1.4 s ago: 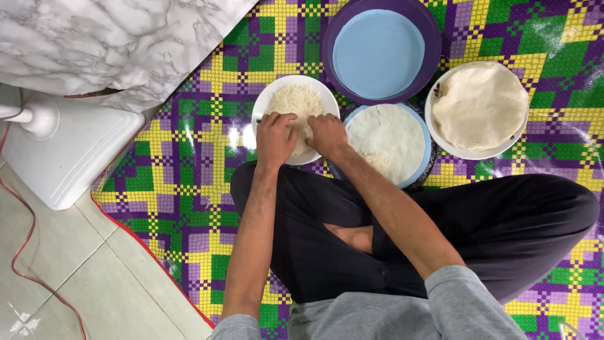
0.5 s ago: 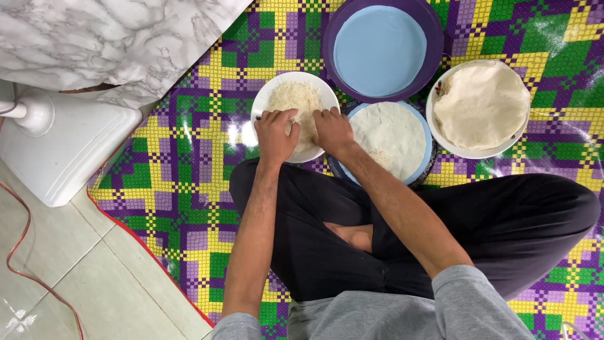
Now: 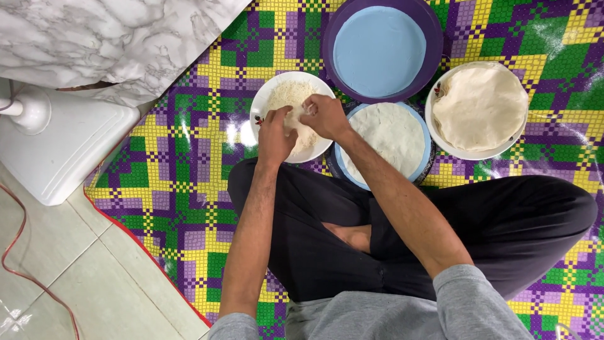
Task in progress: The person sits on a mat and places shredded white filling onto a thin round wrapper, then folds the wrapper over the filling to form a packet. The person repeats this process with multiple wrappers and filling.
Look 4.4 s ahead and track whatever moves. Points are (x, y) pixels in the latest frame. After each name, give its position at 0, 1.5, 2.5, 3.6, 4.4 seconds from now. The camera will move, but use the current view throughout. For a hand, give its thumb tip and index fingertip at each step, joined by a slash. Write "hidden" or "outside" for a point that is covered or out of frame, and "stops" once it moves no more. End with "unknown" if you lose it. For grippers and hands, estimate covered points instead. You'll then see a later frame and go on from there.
pinch of shredded white filling: (308, 110) hidden hidden (296, 115) (386, 141)
left hand: (293, 131)/(291, 107) (297, 130)/(295, 128) (299, 131)/(298, 130) (293, 118)/(291, 116) (369, 161)/(374, 158)
right hand: (298, 118)/(306, 107) (318, 128)/(317, 122) (316, 117)/(312, 113) (302, 121)/(301, 119) (385, 142)/(382, 137)

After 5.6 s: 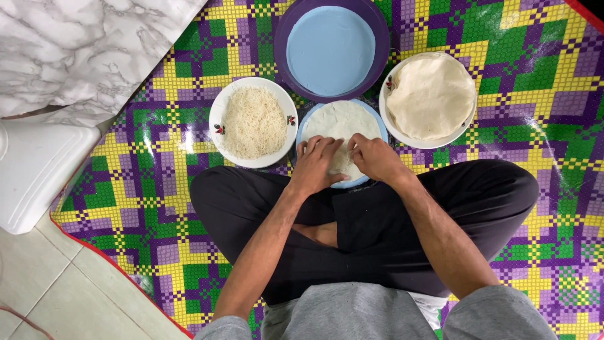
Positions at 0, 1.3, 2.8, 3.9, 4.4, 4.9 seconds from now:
left hand: (345, 177)/(342, 142) (345, 166)/(342, 147) (336, 158)/(331, 159) (266, 145)/(247, 110) (262, 132)/(255, 115) (256, 129)/(254, 124)
right hand: (357, 156)/(352, 152) (350, 159)/(350, 157) (347, 159)/(343, 159) (270, 119)/(270, 104) (264, 111)/(262, 98) (283, 130)/(279, 130)

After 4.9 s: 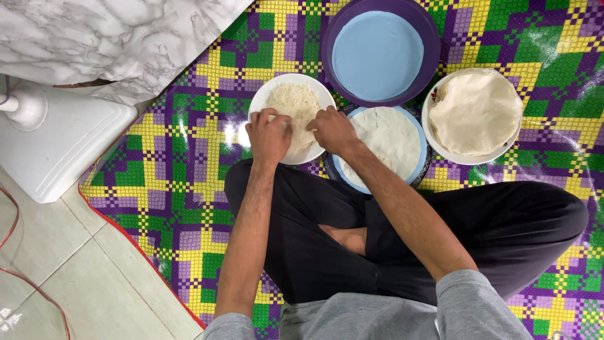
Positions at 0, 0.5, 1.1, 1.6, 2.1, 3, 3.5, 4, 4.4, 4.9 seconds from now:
pinch of shredded white filling: hidden hidden hidden hidden hidden (304, 126) (301, 107) (304, 124) (307, 121) (292, 116)
left hand: (289, 128)/(289, 123) (280, 123)/(281, 122) (284, 126)/(297, 109) (288, 124)/(289, 118) (291, 136)/(286, 117) (292, 132)/(287, 131) (283, 126)/(287, 119) (288, 126)/(294, 122) (292, 128)/(293, 126) (288, 121)/(288, 116)
right hand: (316, 133)/(311, 131) (298, 135)/(294, 125) (311, 137)/(298, 136) (310, 134)/(309, 123) (313, 118)/(301, 108) (305, 130)/(305, 124) (306, 108)/(297, 104) (307, 131)/(307, 125) (311, 129)/(306, 118) (300, 117)/(293, 112)

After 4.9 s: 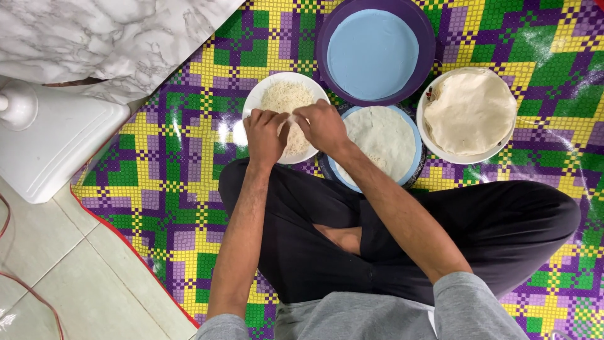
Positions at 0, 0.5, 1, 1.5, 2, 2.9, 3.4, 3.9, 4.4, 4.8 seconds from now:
pinch of shredded white filling: (292, 118) (302, 127) (332, 103) (385, 157) (379, 166) hidden hidden hidden hidden hidden
left hand: (288, 122)/(288, 117) (282, 117)/(284, 115) (268, 108)/(267, 105) (357, 144)/(354, 138) (383, 163)/(377, 165) (376, 177)/(371, 178) (379, 177)/(369, 181) (381, 176)/(370, 177) (382, 172)/(371, 177) (372, 169)/(366, 171)
right hand: (300, 119)/(293, 114) (302, 128)/(298, 126) (333, 103)/(330, 100) (388, 157)/(384, 154) (386, 168)/(385, 164) (384, 164)/(379, 164) (389, 160)/(381, 162) (381, 163)/(382, 165) (394, 170)/(397, 175) (388, 168)/(395, 173)

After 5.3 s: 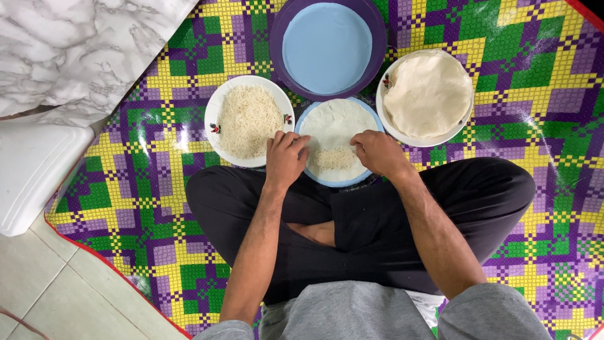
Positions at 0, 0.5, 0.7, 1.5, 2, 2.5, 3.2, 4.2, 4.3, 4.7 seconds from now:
left hand: (308, 143)/(307, 140) (311, 140)/(309, 142) (310, 137)/(311, 133) (320, 143)/(320, 144) (324, 151)/(329, 143) (316, 138)/(314, 141) (337, 158)/(339, 155) (336, 165)/(336, 147) (336, 162)/(332, 152) (340, 158)/(336, 161)
right hand: (359, 146)/(353, 144) (356, 147)/(352, 140) (355, 147)/(351, 141) (350, 151)/(343, 152) (349, 155)/(345, 156) (349, 147)/(344, 145) (355, 159)/(355, 153) (352, 161)/(352, 152) (352, 158)/(354, 153) (349, 153)/(346, 154)

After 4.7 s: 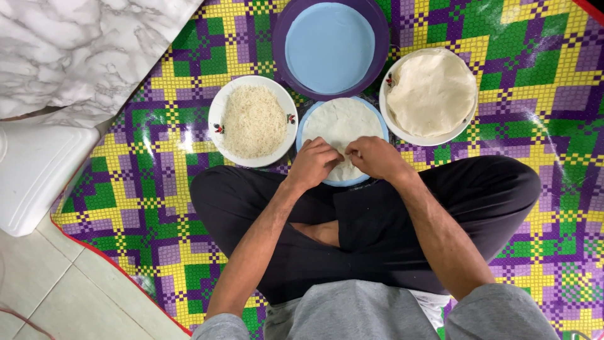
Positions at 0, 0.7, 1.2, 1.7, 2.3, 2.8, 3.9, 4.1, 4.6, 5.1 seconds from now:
pinch of shredded white filling: hidden hidden (273, 119) (269, 101) (271, 115) (274, 109) (300, 104) (343, 126) (351, 151) hidden
left hand: (342, 159)/(339, 161) (261, 111)/(258, 123) (259, 123)/(259, 116) (267, 126)/(263, 129) (264, 124)/(262, 113) (254, 112)/(255, 112) (255, 109)/(258, 108) (312, 130)/(312, 126) (350, 155)/(347, 153) (342, 150)/(340, 159)
right hand: (352, 153)/(348, 154) (305, 131)/(298, 127) (274, 125)/(275, 116) (265, 105)/(266, 98) (277, 120)/(280, 118) (281, 113)/(272, 107) (298, 106)/(300, 100) (342, 131)/(343, 124) (360, 149)/(352, 147) (354, 151)/(353, 148)

